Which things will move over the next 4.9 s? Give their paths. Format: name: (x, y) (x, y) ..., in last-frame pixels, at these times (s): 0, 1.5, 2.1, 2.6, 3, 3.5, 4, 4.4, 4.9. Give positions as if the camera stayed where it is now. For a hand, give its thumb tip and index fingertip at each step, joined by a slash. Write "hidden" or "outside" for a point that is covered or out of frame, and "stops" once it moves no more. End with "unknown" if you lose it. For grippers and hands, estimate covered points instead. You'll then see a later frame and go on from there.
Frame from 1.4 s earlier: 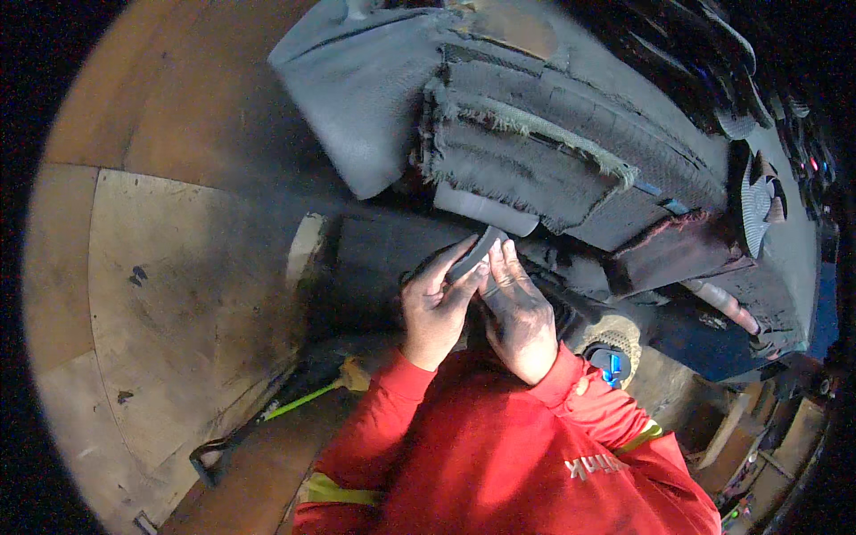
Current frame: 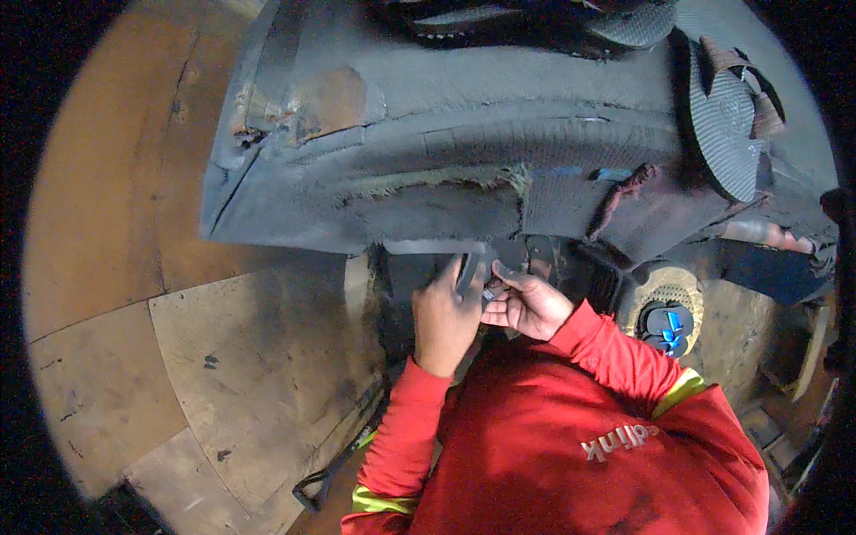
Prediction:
dark gray flip-flop with brown strap: (473, 276) (475, 271) (440, 317) (456, 318) (459, 290) (470, 284) (465, 278) (450, 285) (455, 310)
left hand: (481, 275)/(469, 252) (475, 271)/(468, 266) (433, 356)/(414, 325) (458, 356)/(438, 323) (473, 307)/(451, 257) (482, 294)/(468, 255) (475, 284)/(454, 256) (465, 291)/(453, 265) (473, 279)/(469, 276)
right hand: (493, 263)/(478, 280) (500, 262)/(482, 278) (465, 310)/(472, 264) (476, 318)/(459, 279) (472, 332)/(463, 269) (482, 322)/(465, 281) (473, 309)/(465, 281) (455, 341)/(448, 319) (474, 310)/(460, 291)

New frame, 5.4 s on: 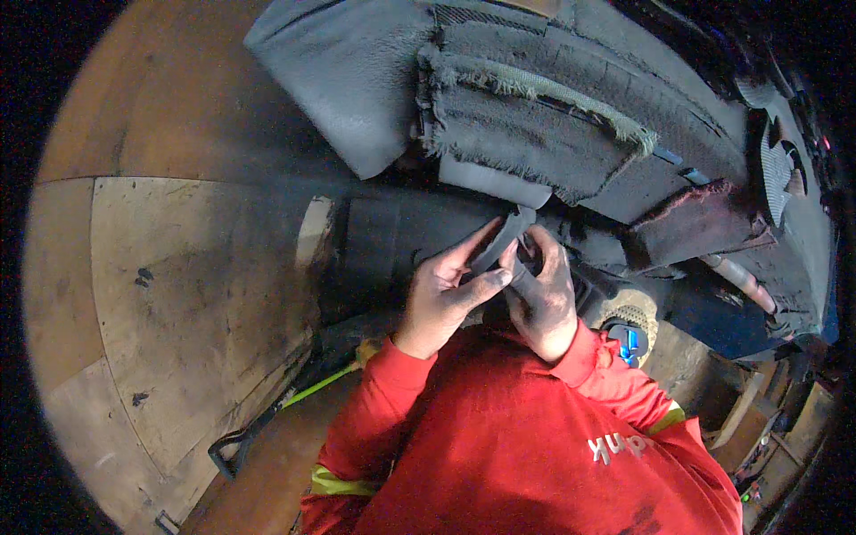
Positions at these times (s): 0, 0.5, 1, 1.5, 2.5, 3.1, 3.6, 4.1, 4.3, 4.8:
dark gray flip-flop with brown strap: (500, 246) (482, 232) (495, 252) (499, 236) (469, 227) (483, 228) (470, 270) (450, 227) (463, 227) (484, 228)
left hand: (505, 270)/(500, 227) (500, 235)/(482, 211) (510, 212)/(490, 220) (496, 249)/(488, 220) (490, 237)/(472, 222) (498, 226)/(482, 219) (453, 320)/(434, 289) (465, 242)/(444, 210) (483, 232)/(468, 206) (479, 231)/(461, 226)
right hand: (513, 283)/(498, 241) (475, 279)/(471, 248) (487, 266)/(480, 244) (516, 273)/(494, 238) (495, 226)/(478, 205) (502, 221)/(478, 212) (493, 273)/(477, 233) (475, 215)/(460, 202) (489, 219)/(475, 204) (504, 229)/(489, 217)

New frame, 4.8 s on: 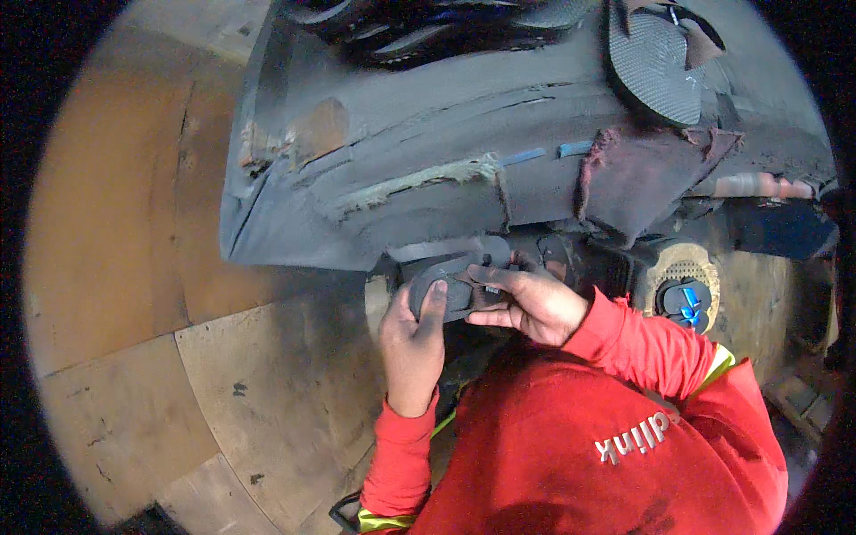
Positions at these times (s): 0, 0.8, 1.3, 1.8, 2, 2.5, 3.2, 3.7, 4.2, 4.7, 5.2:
dark gray flip-flop with brown strap: (457, 278) (473, 316) (457, 286) (485, 303) (484, 299) (479, 280) (488, 293) (458, 283) (475, 301) (480, 280) (451, 284)
left hand: (442, 288)/(436, 286) (488, 368)/(460, 342) (468, 295)/(449, 268) (490, 265)/(484, 262) (490, 290)/(484, 264) (485, 301)/(472, 266) (488, 279)/(490, 263) (462, 296)/(445, 262) (473, 262)/(467, 263) (476, 291)/(470, 259) (456, 276)/(447, 272)
right hand: (476, 270)/(468, 262) (486, 321)/(470, 275) (478, 346)/(455, 301) (492, 291)/(470, 262) (495, 319)/(482, 274) (501, 323)/(475, 268) (501, 308)/(484, 266) (477, 332)/(456, 276) (482, 295)/(461, 269) (502, 316)/(477, 285) (469, 339)/(448, 314)

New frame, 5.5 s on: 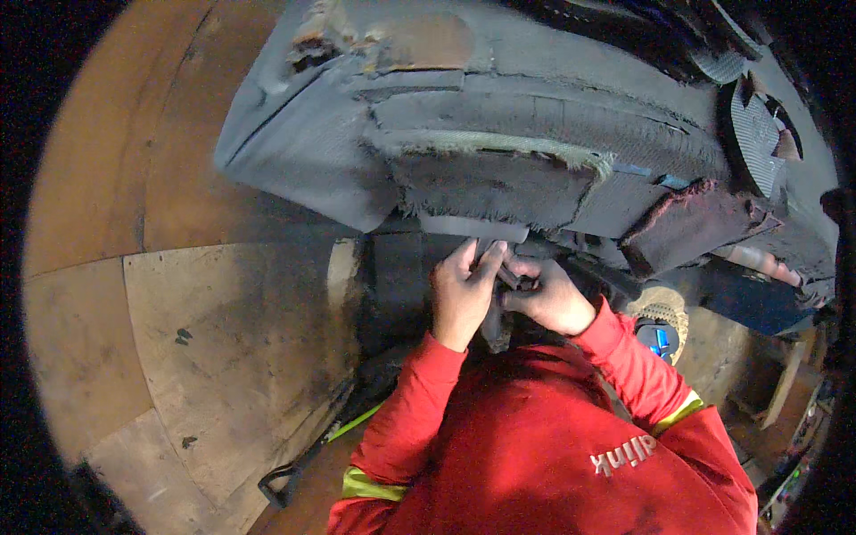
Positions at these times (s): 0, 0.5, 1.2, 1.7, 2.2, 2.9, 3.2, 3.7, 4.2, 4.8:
dark gray flip-flop with brown strap: (495, 294) (488, 268) (443, 283) (512, 294) (444, 301) (491, 282) (495, 266) (482, 265) (494, 312) (505, 272)
left hand: (498, 248)/(493, 249) (485, 278)/(471, 248) (410, 336)/(393, 313) (454, 304)/(462, 285) (432, 363)/(421, 348) (497, 253)/(483, 253) (494, 268)/(486, 257) (473, 285)/(464, 261) (480, 369)/(459, 335) (484, 260)/(475, 262)
right hand: (501, 299)/(485, 273) (497, 325)/(479, 284) (456, 345)/(430, 318) (541, 301)/(526, 291) (493, 268)/(467, 265) (490, 340)/(474, 352) (533, 281)/(514, 282) (524, 255)/(508, 252) (498, 273)/(488, 271) (538, 312)/(519, 318)

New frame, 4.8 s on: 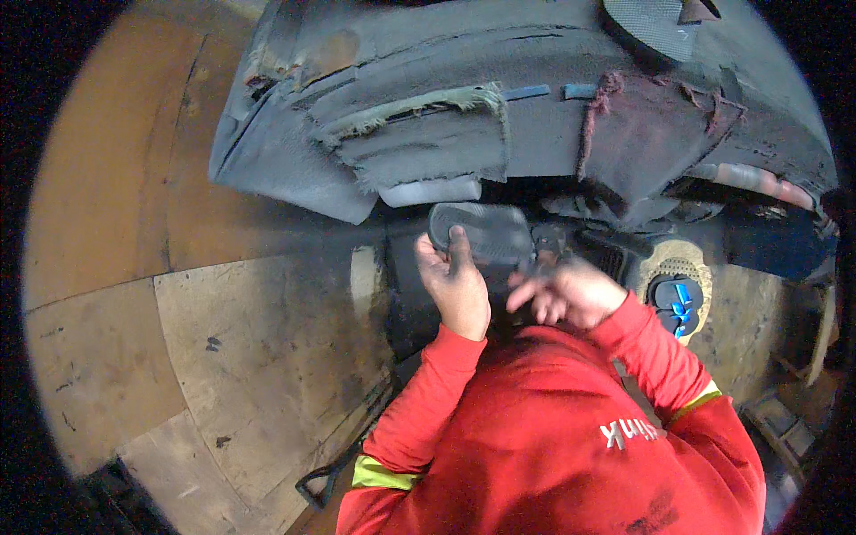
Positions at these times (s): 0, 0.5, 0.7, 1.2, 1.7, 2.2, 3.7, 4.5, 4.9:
dark gray flip-flop with brown strap: (481, 235) (498, 287) (505, 281) (470, 249) (467, 229) (480, 229) (439, 282) (783, 141) (754, 83)
left hand: (458, 227)/(452, 231) (442, 290)/(450, 271) (447, 277)/(461, 269) (444, 243)/(436, 231) (464, 225)/(453, 219) (463, 227)/(453, 219) (440, 350)/(410, 315) (641, 74)/(595, 12) (511, 92)/(473, 70)
right hand: (527, 272)/(513, 283) (544, 271)/(526, 257) (543, 285)/(535, 252) (480, 290)/(472, 236) (471, 268)/(470, 227) (486, 265)/(478, 224) (504, 329)/(459, 320) (790, 205)/(778, 155) (778, 125)/(755, 88)

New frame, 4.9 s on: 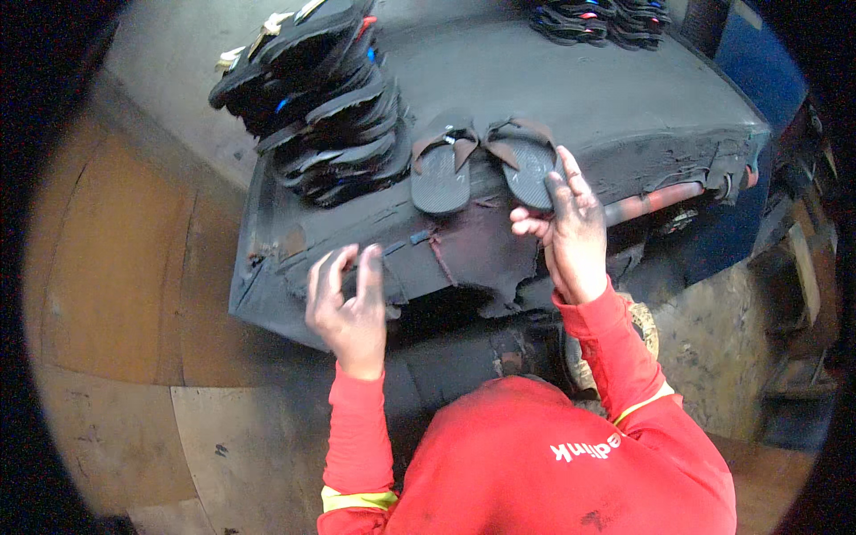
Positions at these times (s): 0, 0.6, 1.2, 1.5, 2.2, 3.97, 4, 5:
dark gray flip-flop with brown strap: (527, 160) (554, 160) (467, 163) stops
dark gray flip-flop with brown strap: (443, 165) (443, 187) (404, 367) (408, 360) (380, 347) (382, 367) (383, 365) (373, 326)
left hand: (376, 253)/(355, 248) (414, 230)/(402, 221) (388, 360)/(383, 350) (402, 358)/(396, 348) (387, 346)/(377, 335) (385, 348)/(387, 340) (388, 345)/(391, 338) (364, 368)/(358, 346)
right hand: (559, 173)/(556, 151) (600, 188)/(577, 155) (427, 391)/(421, 337) (429, 386)/(407, 348) (398, 377)/(392, 359) (395, 365)/(386, 352) (398, 362)/(388, 350) (428, 348)/(388, 344)

